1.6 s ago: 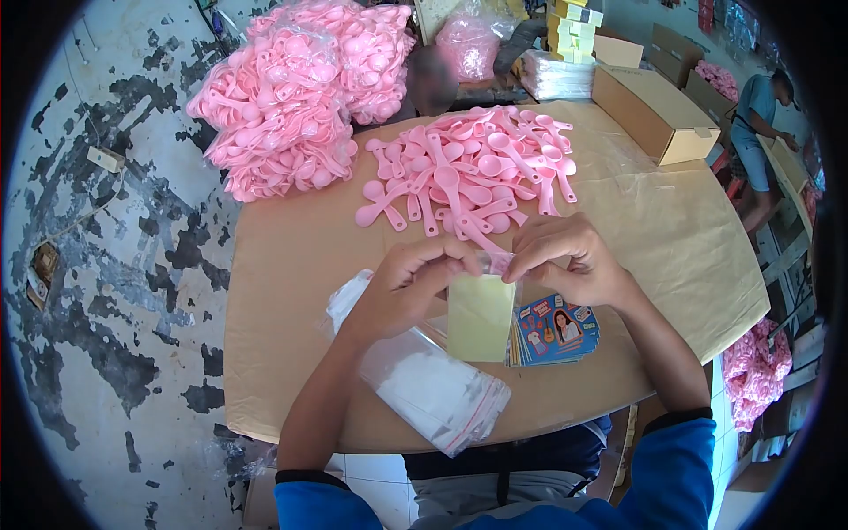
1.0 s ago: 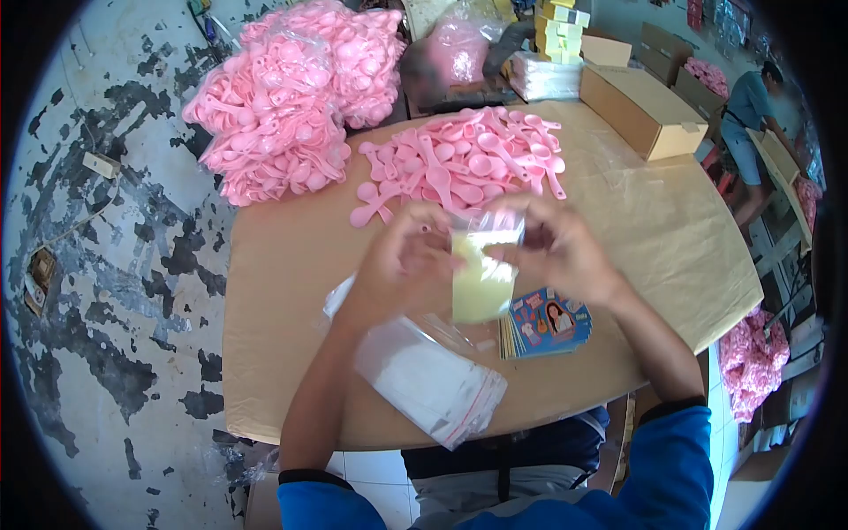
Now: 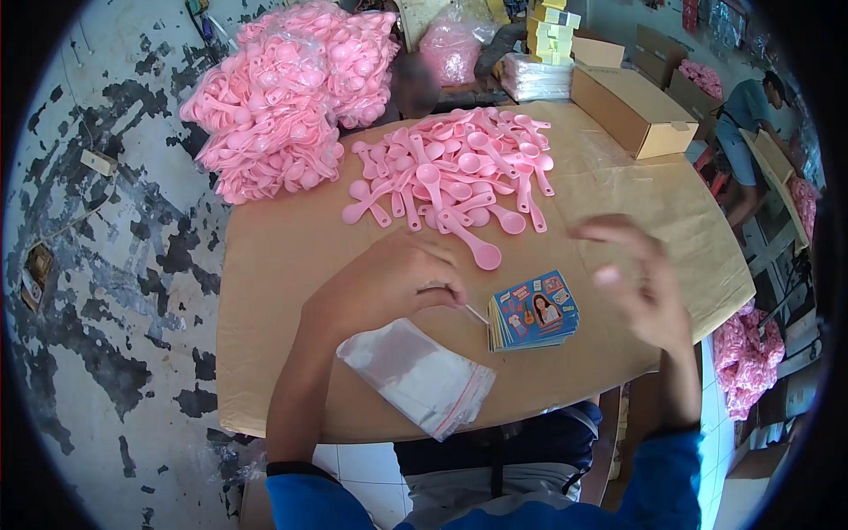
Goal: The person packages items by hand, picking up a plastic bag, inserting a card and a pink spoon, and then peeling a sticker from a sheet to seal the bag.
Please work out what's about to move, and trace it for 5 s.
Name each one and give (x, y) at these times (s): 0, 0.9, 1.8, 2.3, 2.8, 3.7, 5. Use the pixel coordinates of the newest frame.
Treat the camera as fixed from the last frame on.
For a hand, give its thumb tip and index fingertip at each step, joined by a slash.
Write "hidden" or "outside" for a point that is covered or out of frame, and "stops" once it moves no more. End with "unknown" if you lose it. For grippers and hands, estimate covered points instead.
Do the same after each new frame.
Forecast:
clear plastic bag: (448, 299) (456, 228) (453, 226) (436, 238) (424, 233) (433, 244) (437, 265)
blue picture card with yellow back: (535, 309) (535, 309) (535, 309) (535, 309) (531, 292) (488, 254) (428, 271)
left hand: (451, 304)/(458, 297) (447, 211)/(458, 198) (439, 231)/(444, 200) (430, 217)/(448, 205) (439, 225)/(434, 209) (459, 241)/(468, 230) (489, 280)/(474, 214)
right hand: (596, 276)/(585, 232) (487, 254)/(488, 249) (487, 243)/(483, 241) (528, 294)/(518, 265) (521, 283)/(515, 269) (494, 263)/(480, 246) (478, 266)/(477, 260)

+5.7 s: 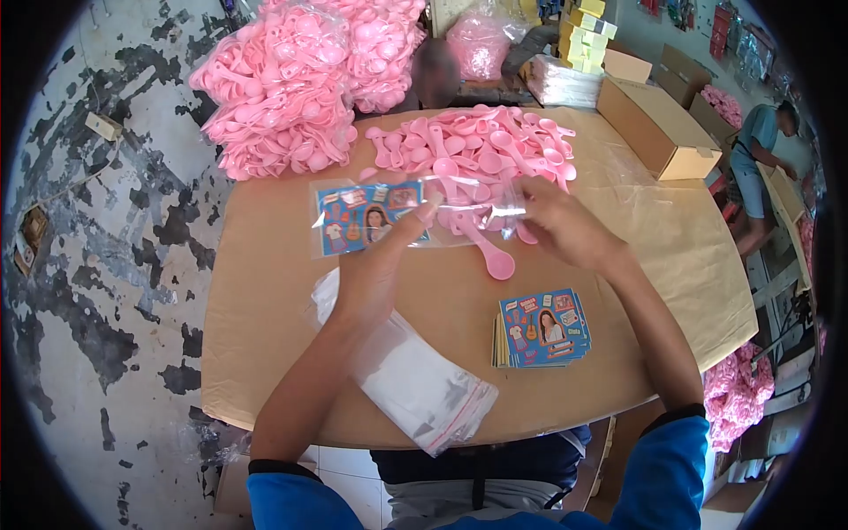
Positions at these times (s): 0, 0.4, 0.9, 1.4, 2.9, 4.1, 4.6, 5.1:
clear plastic bag: (417, 215) (414, 216) (436, 224) (504, 207) (453, 282) (459, 266) (463, 257) (477, 267)
blue picture card with yellow back: (371, 216) (371, 216) (391, 227) (464, 219) (448, 311) (459, 285) (464, 278) (475, 282)
pink plastic spoon: hidden (531, 205) (492, 232) (509, 202) hidden (466, 242) (464, 243) (475, 242)
left hand: (427, 204)/(407, 174) (420, 204)/(401, 178) (435, 215)/(421, 185) (392, 180)/(397, 166) (445, 233)/(457, 240) (449, 232)/(457, 216) (454, 226)/(469, 203) (456, 227)/(469, 209)
right hand: (513, 208)/(505, 209) (537, 221)/(528, 206) (520, 254)/(498, 228) (538, 174)/(536, 171) (468, 225)/(455, 201) (653, 176)/(653, 160) (489, 256)/(481, 233) (501, 247)/(486, 227)

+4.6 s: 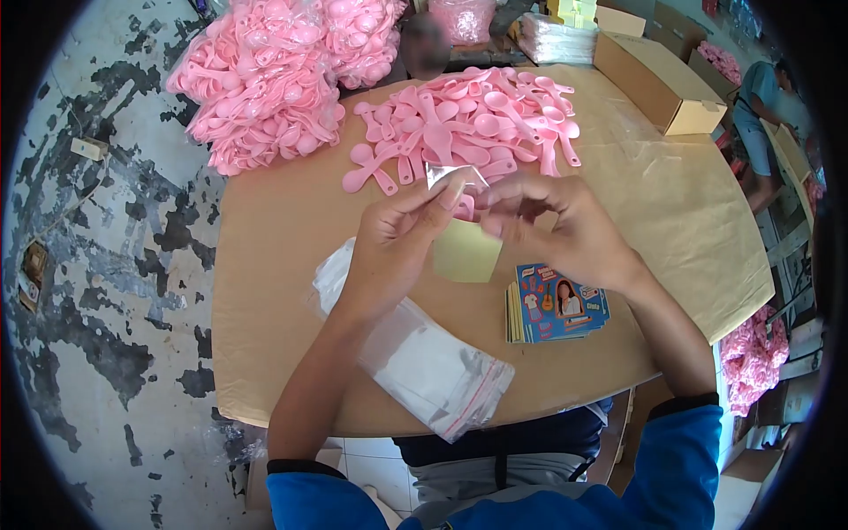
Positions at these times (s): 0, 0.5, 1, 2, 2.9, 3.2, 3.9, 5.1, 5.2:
clear plastic bag: (464, 228) (480, 238) (489, 242) (477, 242) (480, 216) (485, 221) (474, 213) (471, 207) (481, 214)
blue picture card with yellow back: (466, 252) (478, 256) (488, 255) (476, 253) (481, 226) (487, 229) (470, 226) (472, 215) (481, 223)
pink plastic spoon: (464, 212) (476, 210) (480, 201) (485, 198) (483, 170) (488, 167) (487, 170) (465, 151) (480, 161)
left hand: (450, 195)/(465, 168) (453, 196)/(465, 174) (434, 199)/(457, 191) (462, 211)/(476, 194) (452, 198)/(456, 165) (450, 195)/(459, 164) (452, 197)/(460, 167) (459, 216)/(446, 148) (470, 227)/(461, 155)
right hand: (492, 225)/(481, 200) (504, 214)/(486, 193) (519, 196)/(494, 176) (544, 196)/(521, 193) (487, 228)/(485, 230) (494, 220)/(484, 226) (511, 205)/(505, 217) (520, 175)/(522, 164) (506, 186)/(511, 178)

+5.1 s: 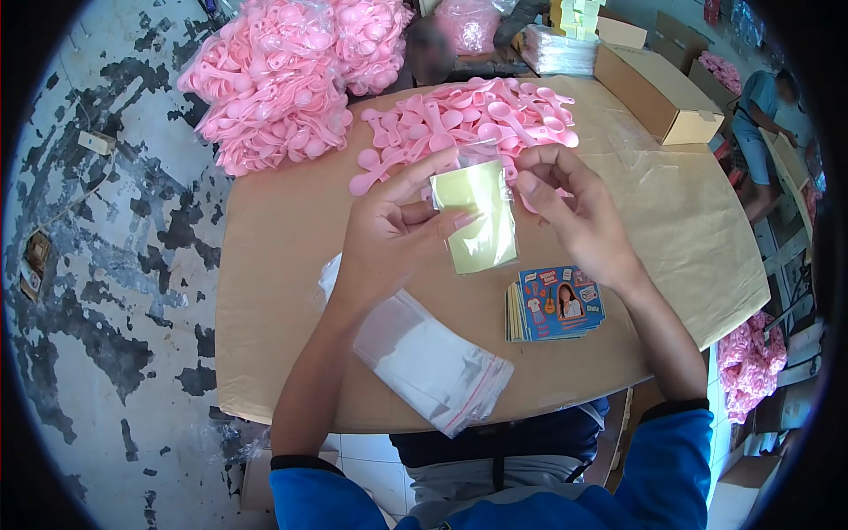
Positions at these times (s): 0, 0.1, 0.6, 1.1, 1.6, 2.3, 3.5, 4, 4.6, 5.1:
clear plastic bag: (474, 209) (483, 216) (733, 282) hidden hidden hidden hidden hidden hidden hidden
blue picture card with yellow back: (476, 217) (483, 224) (730, 291) hidden hidden hidden hidden hidden hidden hidden
clear plastic bag: hidden hidden hidden (423, 340) (419, 337) (453, 254) (354, 202) (405, 197) (467, 237) (430, 227)
blue picture card with yellow back: (559, 301) (559, 301) (559, 301) (559, 301) (559, 301) (559, 301) (486, 236) (461, 229) (446, 236) (380, 232)
left hand: (463, 218)/(453, 155) (474, 227)/(467, 161) (377, 202)/(383, 162) (421, 411)/(408, 389) (430, 404)/(429, 387) (465, 241)/(477, 228) (441, 211)/(449, 191) (462, 225)/(480, 219) (443, 216)/(450, 174) (458, 248)/(417, 184)
right hand: (520, 180)/(522, 171) (507, 190)/(512, 183) (750, 272)/(745, 253) (760, 301)/(757, 287) (451, 333)/(464, 321) (505, 265)/(502, 253) (498, 245)/(485, 232) (484, 247)/(470, 237) (486, 240)/(478, 237) (537, 173)/(498, 221)

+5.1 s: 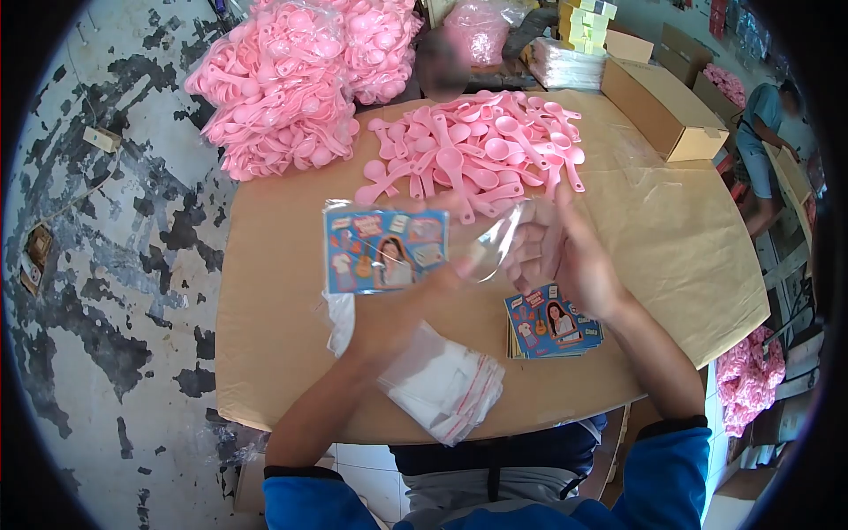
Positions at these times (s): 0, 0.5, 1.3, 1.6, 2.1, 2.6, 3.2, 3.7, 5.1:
clear plastic bag: (437, 246) (436, 238) (434, 234) (434, 239) (513, 194) (441, 249) (470, 264) (457, 275) (458, 253)
blue picture card with yellow back: (387, 250) (384, 239) (379, 235) (379, 241) (502, 214) (443, 263) (477, 293) (457, 303) (464, 282)
pink plastic spoon: hidden (541, 162) (487, 228) (448, 242) (512, 205) (441, 251) (464, 260) (445, 263) (448, 245)
left hand: (464, 268)/(425, 203) (446, 239)/(415, 199) (424, 225)/(403, 185) (423, 229)/(413, 197) (402, 202)/(388, 177) (479, 272)/(447, 197) (456, 229)/(469, 209) (430, 232)/(444, 211) (445, 227)/(458, 224)
right hand: (545, 195)/(504, 241) (543, 168)/(545, 153) (545, 182)/(540, 192) (506, 248)/(490, 222) (536, 159)/(529, 152) (447, 206)/(437, 201) (464, 194)/(450, 183) (459, 214)/(442, 192) (666, 146)/(651, 127)

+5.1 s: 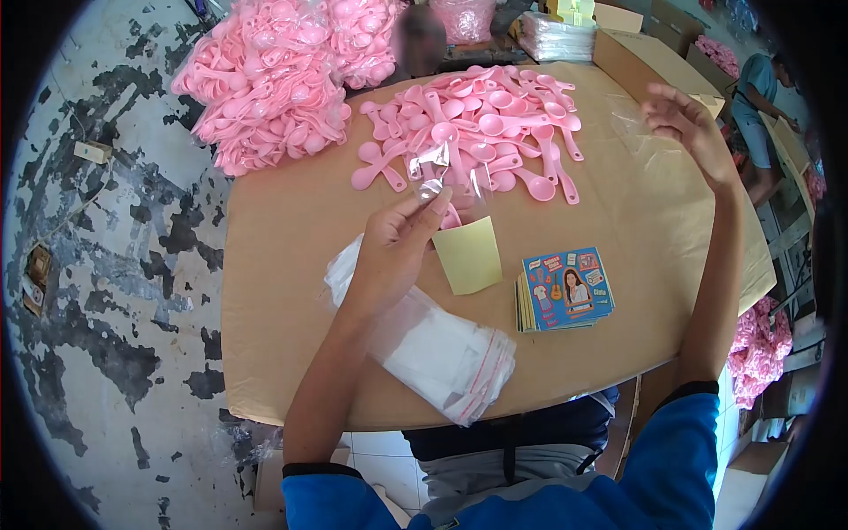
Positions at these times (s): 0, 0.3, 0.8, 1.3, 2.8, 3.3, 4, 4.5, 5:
clear plastic bag: (460, 225) (464, 223) (470, 224) (480, 253) (475, 272) (505, 254) hidden hidden hidden
blue picture card with yellow back: (468, 256) (467, 253) (472, 259) (479, 267) (472, 289) (505, 270) hidden hidden hidden
pink plastic spoon: (449, 219) (455, 221) (470, 227) (469, 220) (457, 237) (485, 211) hidden hidden hidden
clear plastic bag: hidden hidden hidden hidden hidden (418, 358) (434, 346) (431, 337) (469, 270)
left hand: (444, 200)/(458, 197) (450, 198)/(466, 190) (462, 214)/(468, 202) (459, 215)/(468, 195) (453, 258)/(426, 256) (451, 247)/(444, 211) (445, 322)/(438, 308) (425, 310)/(433, 294) (407, 335)/(408, 201)
right hand: (663, 111)/(647, 93) (645, 124)/(645, 101) (484, 250)/(475, 200) (494, 223)/(478, 203) (541, 233)/(516, 239) (528, 242)/(514, 190) (746, 299)/(744, 288) (464, 319)/(467, 293) (497, 254)/(499, 259)

